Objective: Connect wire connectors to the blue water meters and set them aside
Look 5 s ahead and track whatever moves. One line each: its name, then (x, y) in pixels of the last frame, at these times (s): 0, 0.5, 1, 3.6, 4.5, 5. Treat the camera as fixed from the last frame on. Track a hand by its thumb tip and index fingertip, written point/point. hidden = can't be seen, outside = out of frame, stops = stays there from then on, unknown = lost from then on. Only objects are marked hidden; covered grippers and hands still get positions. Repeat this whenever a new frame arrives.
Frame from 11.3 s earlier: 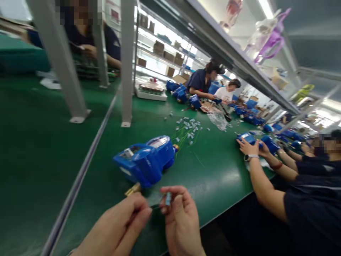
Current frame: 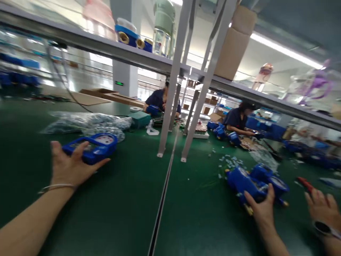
blue water meter: hidden (203, 165) (140, 151) hidden hidden (127, 147)
blue water meter: (269, 181) (269, 181) (269, 181) (281, 209) (275, 211) (263, 202)

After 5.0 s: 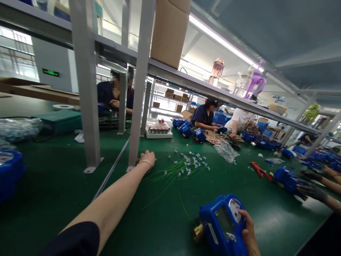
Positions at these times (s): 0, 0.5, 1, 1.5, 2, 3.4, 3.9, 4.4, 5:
blue water meter: (213, 211) (203, 204) (192, 198) (194, 207) (183, 226) (182, 223) stops
left hand: (159, 156)/(156, 152) (153, 167)/(148, 166) outside outside outside outside outside outside outside/(174, 254)

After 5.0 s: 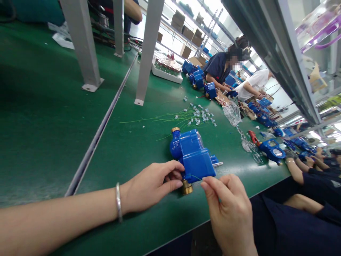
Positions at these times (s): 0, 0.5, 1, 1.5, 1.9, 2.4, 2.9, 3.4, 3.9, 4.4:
pale blue connector with green wire: hidden (213, 205) (204, 213) (202, 215) (199, 213) (194, 211) (187, 212) (190, 210) (187, 215) (187, 211)
left hand: (180, 182)/(185, 175) (169, 227)/(179, 233) (179, 208)/(179, 217) (179, 209)/(177, 218) (180, 211)/(175, 222) (179, 210)/(178, 217) (186, 214)/(194, 209) (192, 212)/(192, 219) (188, 213)/(184, 234) (189, 209)/(185, 229)
right hand: (209, 185)/(206, 179) (207, 206)/(209, 197) (208, 228)/(210, 201) (206, 232)/(207, 205) (197, 234)/(204, 205) (192, 230)/(199, 201) (179, 229)/(218, 200) (191, 221)/(188, 208) (191, 219)/(182, 230) (188, 218)/(181, 219)

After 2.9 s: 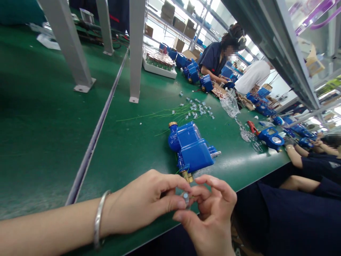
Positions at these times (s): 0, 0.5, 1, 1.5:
left hand: (185, 200)/(193, 195) (190, 197)/(191, 204) (187, 198)/(184, 218) (187, 195)/(185, 213)
right hand: (179, 213)/(214, 184) (190, 206)/(187, 194) (190, 204)/(182, 214) (187, 204)/(181, 205)

